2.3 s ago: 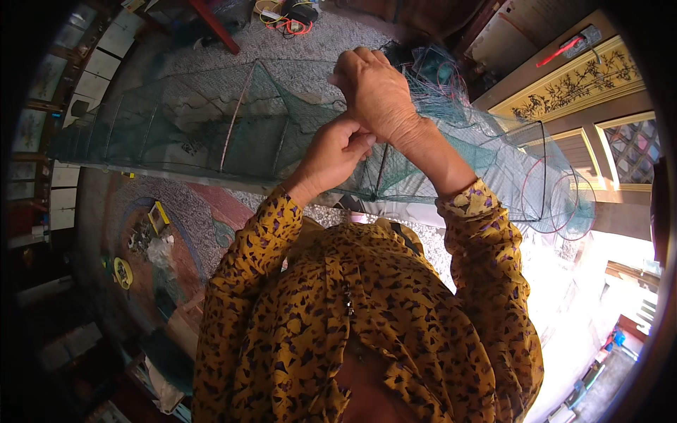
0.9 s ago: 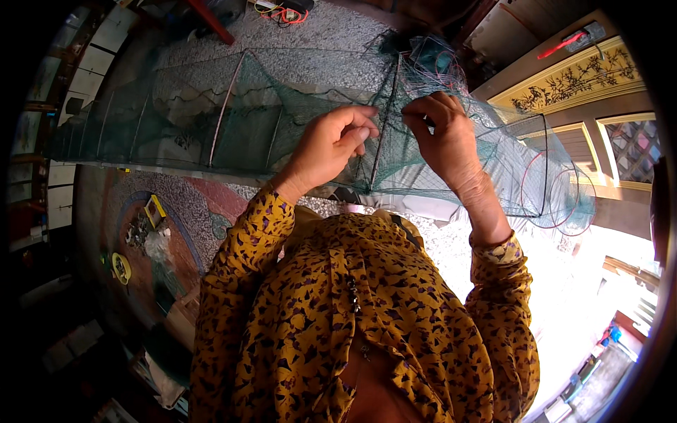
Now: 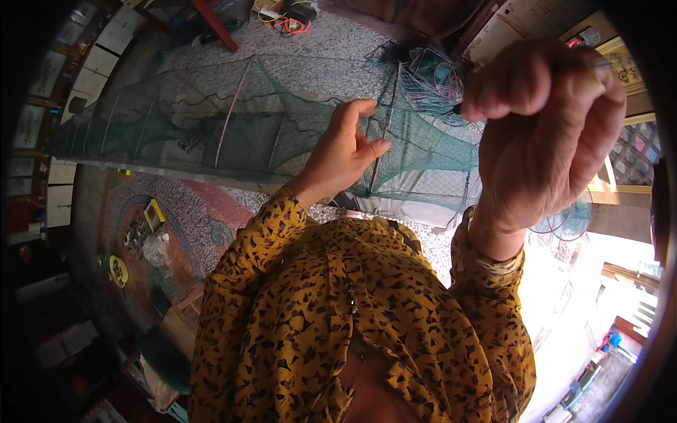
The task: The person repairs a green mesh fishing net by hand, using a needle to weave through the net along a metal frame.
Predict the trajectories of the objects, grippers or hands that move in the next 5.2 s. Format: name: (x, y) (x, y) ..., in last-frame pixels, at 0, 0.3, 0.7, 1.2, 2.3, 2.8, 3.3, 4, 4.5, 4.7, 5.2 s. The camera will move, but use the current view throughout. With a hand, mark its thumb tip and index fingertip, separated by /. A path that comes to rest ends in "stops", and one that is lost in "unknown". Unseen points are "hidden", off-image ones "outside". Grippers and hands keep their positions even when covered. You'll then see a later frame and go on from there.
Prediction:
green mesh fishing net trap with metal frames: (298, 124) (301, 121) (289, 123) (291, 125) (284, 118) (282, 123) (286, 124) (280, 122) (283, 126) stops
netting needle with dark twine: (518, 93) (552, 79) (501, 133) hidden hidden (457, 100) (420, 90) (351, 78) (431, 94) (461, 104) (472, 85)
left hand: (385, 147)/(375, 106) (396, 149)/(404, 112) (354, 144)/(360, 145) (356, 152)/(360, 153) (382, 138)/(386, 99) (359, 152)/(367, 153) (351, 153)/(357, 155) (354, 161)/(355, 145) (368, 161)/(379, 149) (359, 161)/(364, 161) (343, 165)/(348, 167)
right hand: (596, 94)/(579, 55) (552, 106)/(547, 69) (496, 131)/(488, 124) (415, 135)/(409, 130) unknown

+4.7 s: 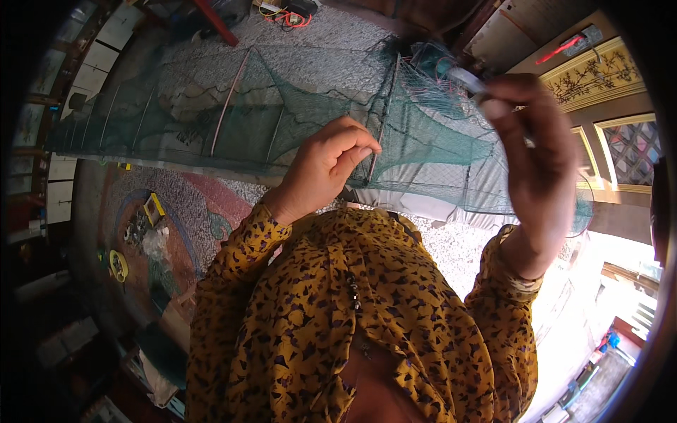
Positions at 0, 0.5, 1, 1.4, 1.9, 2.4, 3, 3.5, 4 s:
green mesh fishing net trap with metal frames: (294, 114) (296, 116) (295, 115) (291, 117) (302, 116) (307, 118) (315, 115) (312, 110) (308, 115)
netting needle with dark twine: (481, 92) (494, 74) (511, 49) (530, 19) (623, 190) (476, 144) (405, 135) (365, 77) (522, 145)
left hand: (375, 149)/(380, 149) (358, 153)/(362, 155) (357, 157)/(359, 158) (373, 167)/(363, 119) (395, 163)/(410, 126) (364, 164)/(371, 166) (380, 150)/(383, 152) (375, 145)/(374, 132) (377, 150)/(384, 144)
right hand: (515, 118)/(507, 98) (418, 144)/(414, 140) (365, 139)/(368, 124) outside (649, 177)/(640, 163) (427, 152)/(425, 148) (394, 131)/(400, 125) (337, 74)/(348, 67) (596, 117)/(568, 96)

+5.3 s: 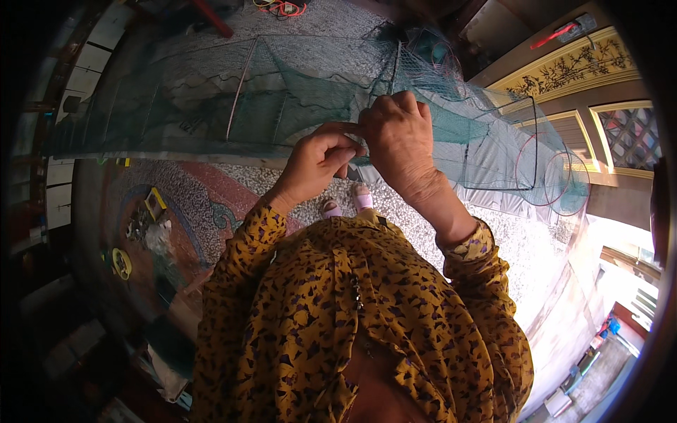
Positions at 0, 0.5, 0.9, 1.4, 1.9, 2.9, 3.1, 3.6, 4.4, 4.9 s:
green mesh fishing net trap with metal frames: (301, 99) (302, 100) (304, 102) (299, 103) (299, 104) (306, 101) (308, 99) (303, 103) (298, 105) (285, 108)
netting needle with dark twine: hidden (550, 192) (479, 93) (411, 123) (371, 143) (474, 167) (460, 162) (426, 153) (380, 143) (294, 113)
left hand: (351, 149)/(357, 152) (385, 140)/(384, 100) (368, 143)/(376, 142) (359, 150)/(364, 153) (354, 157)/(357, 155) (354, 141)/(361, 142) (353, 152)/(358, 154) (355, 155)/(362, 158) (355, 161)/(362, 160) (351, 159)/(351, 137)
right hand: (366, 132)/(363, 119) (612, 203)/(571, 197) (478, 110)/(485, 100) (410, 143)/(406, 139) (366, 143)/(366, 131) (477, 159)/(474, 151) (493, 129)/(490, 121) (410, 150)/(403, 145) (368, 146)/(379, 133) (298, 119)/(309, 113)

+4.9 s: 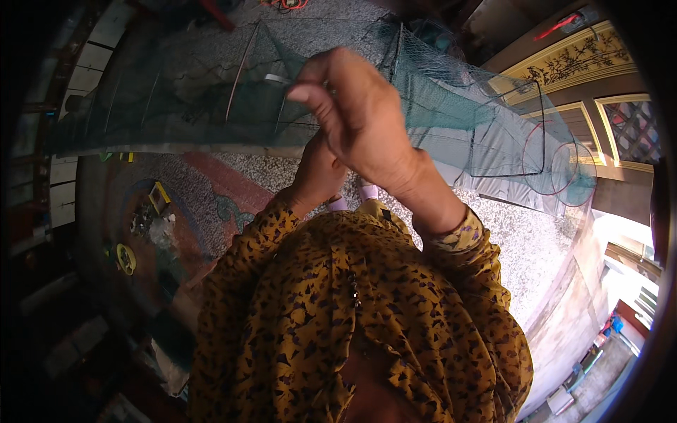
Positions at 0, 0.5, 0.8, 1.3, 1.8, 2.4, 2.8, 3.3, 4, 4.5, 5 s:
green mesh fishing net trap with metal frames: (288, 89) (307, 90) (309, 90) (304, 94) (305, 92) (297, 98) (311, 99) (305, 106) (304, 103) (300, 86) (307, 82)
netting needle with dark twine: (296, 85) (619, 208) (446, 136) hidden hidden (426, 118) (604, 240) hidden hidden (331, 104) (552, 64)
left hand: (357, 141)/(356, 118) (383, 141)/(389, 139) (366, 154)/(375, 156) (361, 139)/(367, 140) (361, 146)/(367, 143) (373, 155)/(365, 118) (394, 162)/(401, 160) (372, 171)/(379, 165) (371, 171)/(374, 165) (384, 149)/(373, 118) (370, 112)/(376, 121)

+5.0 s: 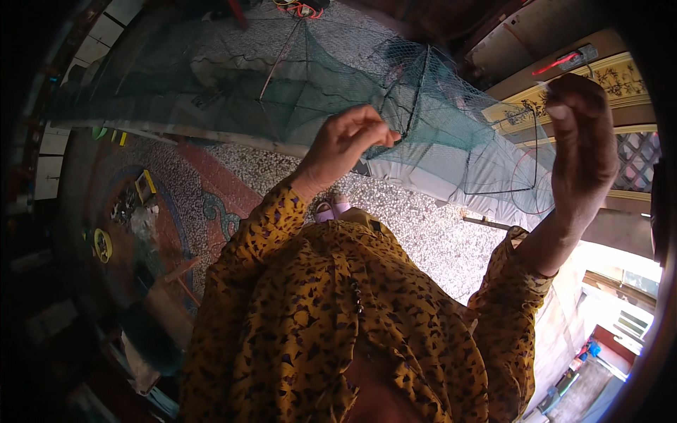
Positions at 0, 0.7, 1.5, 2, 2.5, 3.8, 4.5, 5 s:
green mesh fishing net trap with metal frames: (323, 91) (309, 100) (305, 97) (299, 99) (297, 100) (289, 107) (295, 103) (279, 109)
netting needle with dark twine: (552, 100) (402, 108) (329, 180) (391, 123) (508, 29) (270, 105) (369, 3) (292, 94)
left hand: (378, 128)/(382, 137) (326, 130)/(333, 141) (358, 166)/(352, 146) (389, 164)/(378, 112) (293, 121)/(309, 128) (340, 150)/(327, 145) (252, 117)/(269, 121) (255, 123)/(269, 129)
right hand: (552, 108)/(551, 95) (388, 119)/(387, 114) (321, 197)/(319, 179) unknown

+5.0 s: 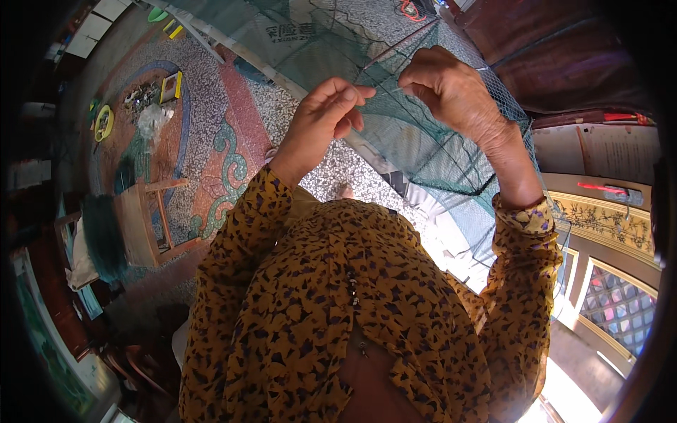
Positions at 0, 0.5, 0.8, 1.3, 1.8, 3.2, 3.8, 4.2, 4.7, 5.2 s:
green mesh fishing net trap with metal frames: (381, 90) (381, 77) (385, 80) (387, 89) (381, 80) (385, 59) (381, 57) (391, 70) (411, 83) (416, 75)
netting needle with dark twine: (427, 87) (343, 113) (418, 41) (459, 44) hidden (259, 38) (500, 177) (440, 260) (400, 200) (447, 221)
left hand: (351, 89)/(359, 102) (348, 107)/(350, 108) (392, 122)/(390, 103) (332, 58)/(344, 67) (332, 65)/(341, 78) (343, 83)/(349, 70) (346, 53)/(347, 68) (339, 86)/(346, 87) (363, 97)/(363, 99) outside
right hand: (412, 88)/(413, 83) (342, 116)/(341, 101) outside (448, 48)/(449, 34) (410, 79)/(408, 76) (261, 41)/(276, 32) (505, 166)/(499, 161) (471, 264)/(461, 263) (422, 199)/(414, 194) (476, 223)/(461, 224)

